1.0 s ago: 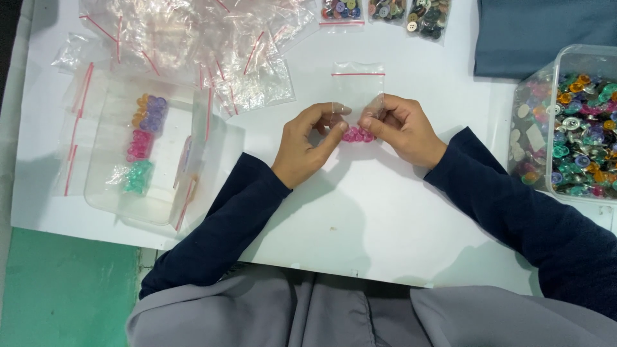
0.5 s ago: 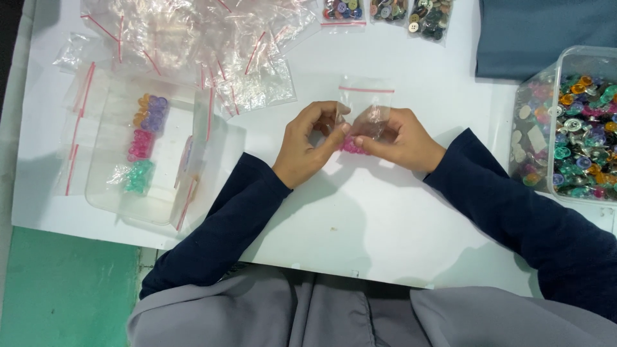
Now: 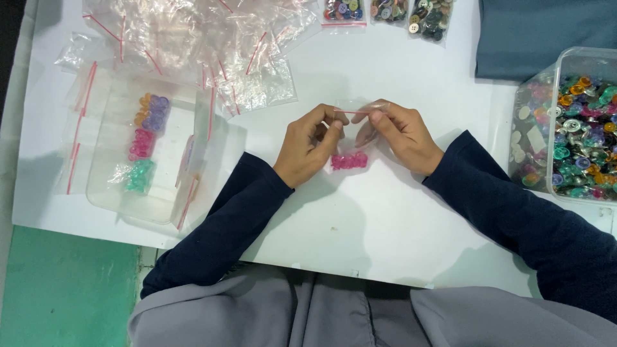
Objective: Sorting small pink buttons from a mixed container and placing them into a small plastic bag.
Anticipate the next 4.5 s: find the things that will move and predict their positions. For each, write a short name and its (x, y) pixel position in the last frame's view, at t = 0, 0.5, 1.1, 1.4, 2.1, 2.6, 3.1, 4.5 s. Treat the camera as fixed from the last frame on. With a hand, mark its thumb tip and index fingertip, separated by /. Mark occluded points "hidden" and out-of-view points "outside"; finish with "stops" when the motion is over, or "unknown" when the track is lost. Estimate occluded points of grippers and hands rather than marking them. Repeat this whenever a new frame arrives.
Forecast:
small clear zip bag of pink buttons: (352, 136) (350, 142) (351, 141) (354, 143) (354, 143) (350, 144) (339, 136) (124, 138)
left hand: (338, 122)/(346, 123) (338, 115)/(335, 126) (340, 117)/(340, 129) (344, 120)/(341, 133) (344, 119)/(346, 126) (347, 136)/(345, 132) (327, 165)/(323, 152) (137, 185)/(150, 173)
right hand: (368, 114)/(348, 122) (366, 116)/(344, 122) (368, 111)/(344, 119) (364, 124)/(351, 123) (368, 115)/(350, 130) (374, 111)/(351, 137) (345, 142)/(340, 136) (143, 121)/(145, 123)

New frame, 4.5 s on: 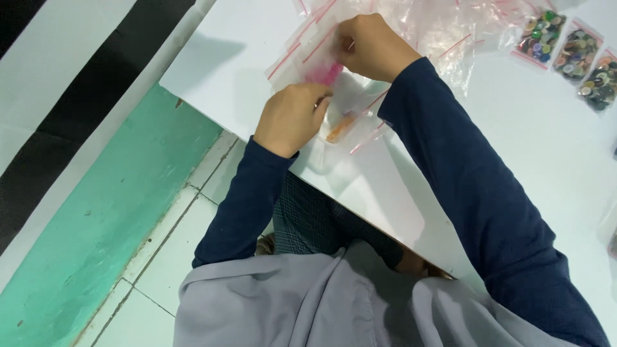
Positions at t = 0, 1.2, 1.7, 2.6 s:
left hand: (323, 100)/(330, 97) (350, 115)/(324, 111) (348, 115)/(330, 107) (348, 116)/(332, 101)
right hand: (344, 52)/(344, 54) (337, 90)/(333, 90) (339, 89)/(328, 88) (334, 98)/(334, 84)

